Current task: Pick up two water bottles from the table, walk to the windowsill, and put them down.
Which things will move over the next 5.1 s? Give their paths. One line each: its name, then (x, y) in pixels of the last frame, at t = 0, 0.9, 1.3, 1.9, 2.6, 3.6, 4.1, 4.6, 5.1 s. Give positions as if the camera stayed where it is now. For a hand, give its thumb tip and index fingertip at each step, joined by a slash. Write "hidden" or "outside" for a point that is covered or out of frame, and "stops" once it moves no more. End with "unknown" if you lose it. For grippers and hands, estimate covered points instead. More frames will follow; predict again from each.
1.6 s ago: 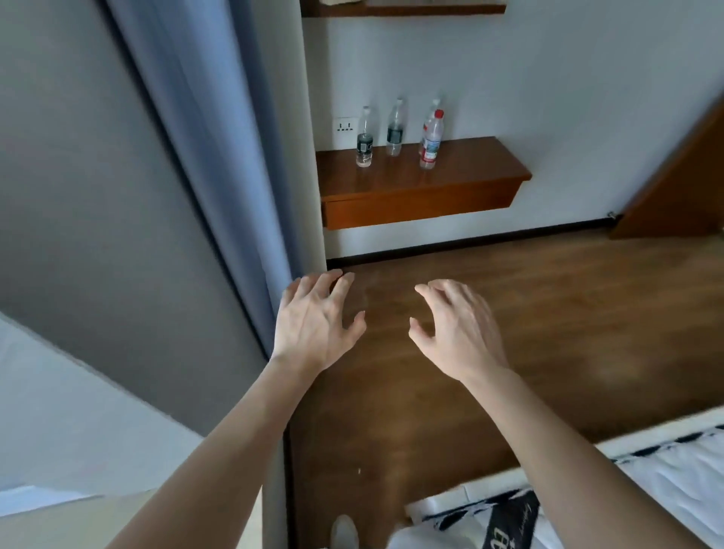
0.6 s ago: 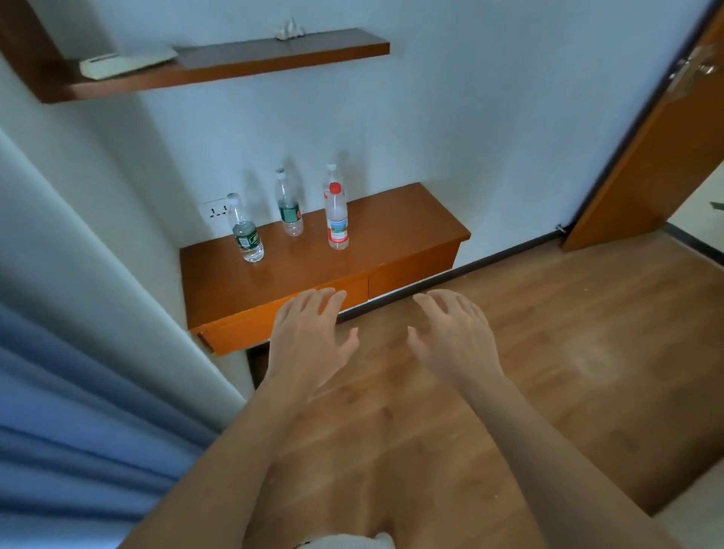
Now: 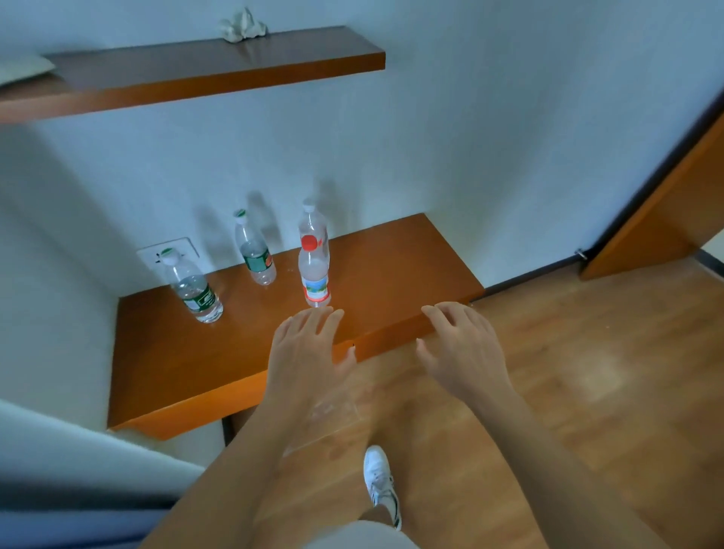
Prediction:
red-capped water bottle: (315, 273) (315, 273) (315, 273) (301, 266) (274, 213) (359, 510) outside hidden hidden
white-capped bottle with red label: (313, 226) (313, 226) (313, 226) (313, 228) (323, 184) (307, 365) outside hidden hidden
left hand: (354, 347)/(338, 314) (323, 274)/(285, 262) (334, 261)/(290, 259) (316, 248)/(289, 253) (292, 183)/(256, 187) (350, 441)/(326, 507) outside unknown
right hand: (415, 342)/(425, 313) (341, 237)/(341, 221) (312, 244)/(316, 218) (300, 237)/(306, 219) (303, 189)/(308, 162) (313, 402)/(263, 377) outside unknown

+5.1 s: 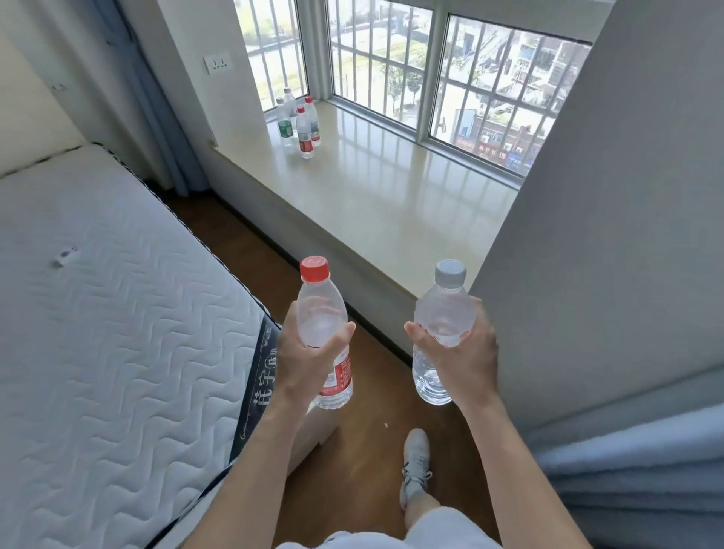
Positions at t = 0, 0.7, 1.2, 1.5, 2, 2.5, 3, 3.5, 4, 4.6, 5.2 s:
red-capped water bottle: (325, 334) (331, 203) (257, 160) (211, 111) (187, 91) (199, 47) (256, 39) (298, 66) (325, 114) (332, 123) (332, 126)
white-capped bottle with red label: (441, 333) (398, 177) (314, 138) (267, 100) (234, 85) (237, 41) (287, 38) (316, 74) (343, 117) (349, 132) (349, 134)
left hand: (351, 327)/(323, 301) (347, 195)/(312, 189) (273, 156)/(245, 152) (230, 117)/(210, 106) (206, 99)/(188, 91) (214, 53)/(202, 52) (272, 56)/(269, 50) (308, 87)/(307, 82) (333, 132)/(330, 126) (338, 142)/(337, 132) (338, 146)/(336, 138)
right hand: (407, 328)/(446, 299) (373, 189)/(388, 171) (298, 153)/(309, 137) (255, 114)/(267, 101) (224, 98)/(234, 88) (229, 53)/(240, 44) (284, 51)/(300, 48) (315, 86)/(329, 89) (339, 126)/(352, 130) (342, 143)/(356, 146) (341, 148)/(355, 148)

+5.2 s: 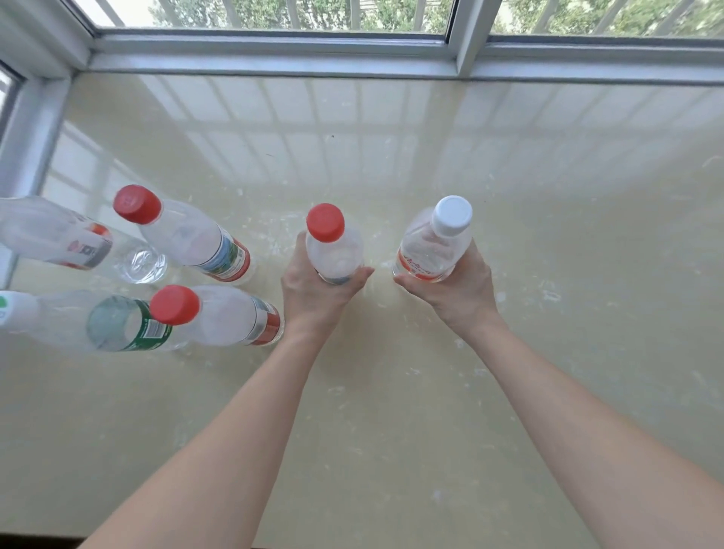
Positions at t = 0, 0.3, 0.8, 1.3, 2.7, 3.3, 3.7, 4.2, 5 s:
left hand: (371, 270)/(333, 244) (372, 265)/(334, 243) (369, 279)/(333, 250) (367, 374)/(331, 319) unknown
right hand: (396, 278)/(426, 241) (398, 272)/(431, 234) (398, 273)/(432, 236) (451, 358)/(461, 312) unknown

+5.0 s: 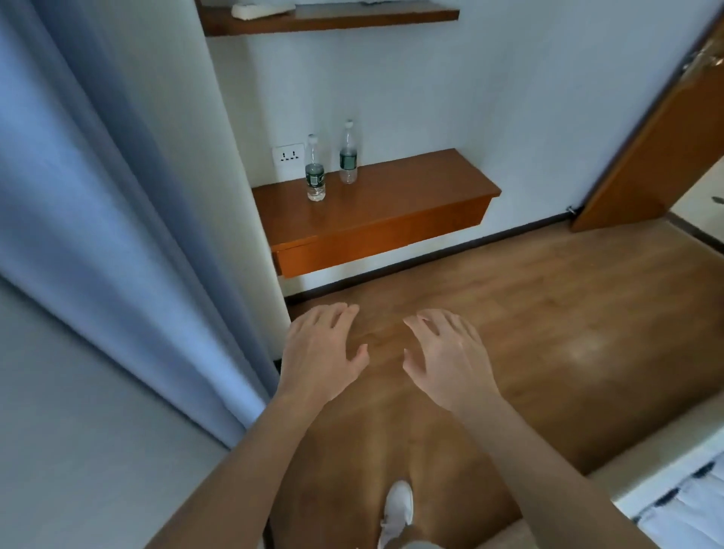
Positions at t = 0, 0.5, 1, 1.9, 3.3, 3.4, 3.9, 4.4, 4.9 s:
water bottle with dark green label: (315, 169) (315, 169) (315, 169) (315, 169) (315, 145) (316, 136) (304, 134) (335, 188) (419, 261)
water bottle with green label: (348, 153) (348, 153) (348, 153) (348, 153) (354, 130) (355, 127) (332, 123) (335, 168) (363, 237)
left hand: (370, 341)/(356, 302) (421, 229)/(411, 207) (421, 172)/(410, 155) (346, 174)/(332, 170) (327, 140)/(309, 136) (328, 135)/(313, 125) (319, 120)/(296, 128) (339, 170)/(324, 180) (405, 235)/(409, 258)
right hand: (408, 357)/(412, 328) (443, 238)/(449, 220) (436, 180)/(438, 168) (366, 156)/(365, 146) (341, 129)/(353, 123) (341, 126)/(353, 120) (321, 126)/(321, 116) (337, 175)/(319, 165) (383, 241)/(350, 243)

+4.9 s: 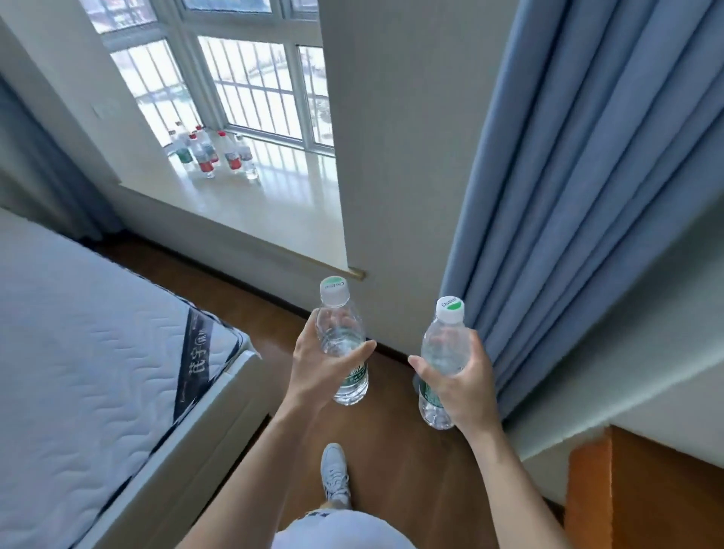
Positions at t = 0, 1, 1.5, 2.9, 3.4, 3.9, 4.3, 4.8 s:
water bottle with dark green label: (343, 341) (185, 206) (163, 161) (50, 126) (76, 96) (127, 86) (156, 101) (198, 146)
water bottle with green label: (442, 363) (243, 206) (209, 144) (86, 118) (112, 93) (150, 88) (174, 104) (212, 147)
left hand: (377, 347)/(350, 323) (208, 206)/(187, 199) (180, 160)/(160, 159) (70, 129)/(54, 130) (95, 103)/(84, 101) (142, 97)/(140, 93) (167, 115)/(170, 110) (206, 159)/(209, 157)
right hand: (410, 363)/(439, 338) (226, 216)/(245, 203) (196, 156)/(207, 145) (81, 132)/(90, 124) (110, 107)/(121, 100) (150, 103)/(162, 96) (176, 116)/(191, 117) (211, 160)/(224, 158)

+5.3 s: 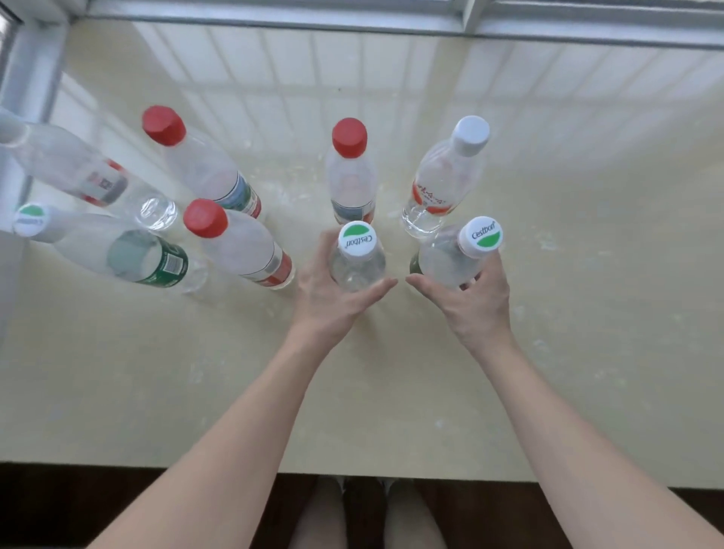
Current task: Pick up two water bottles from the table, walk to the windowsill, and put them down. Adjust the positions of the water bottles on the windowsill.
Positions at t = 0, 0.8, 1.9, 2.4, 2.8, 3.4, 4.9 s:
water bottle with green label: (454, 254) (444, 262) (443, 270) stops
water bottle with green label: (116, 249) (116, 249) (116, 249) (116, 249) (132, 246) (117, 258) (73, 273)
red-capped water bottle: (242, 245) (242, 245) (242, 245) (242, 245) (249, 245) (243, 266) (190, 278)
left hand: (393, 283)/(360, 246) (371, 295)/(352, 256) (288, 359)/(260, 318) (197, 306)/(148, 272) (192, 289)/(164, 262) (166, 306)/(150, 278) (37, 194)/outside
right hand: (406, 277)/(449, 243) (402, 296)/(426, 272) (400, 385)/(432, 357) (242, 318)/(295, 276) (234, 281)/(272, 258) (227, 306)/(262, 280) (173, 199)/(222, 133)

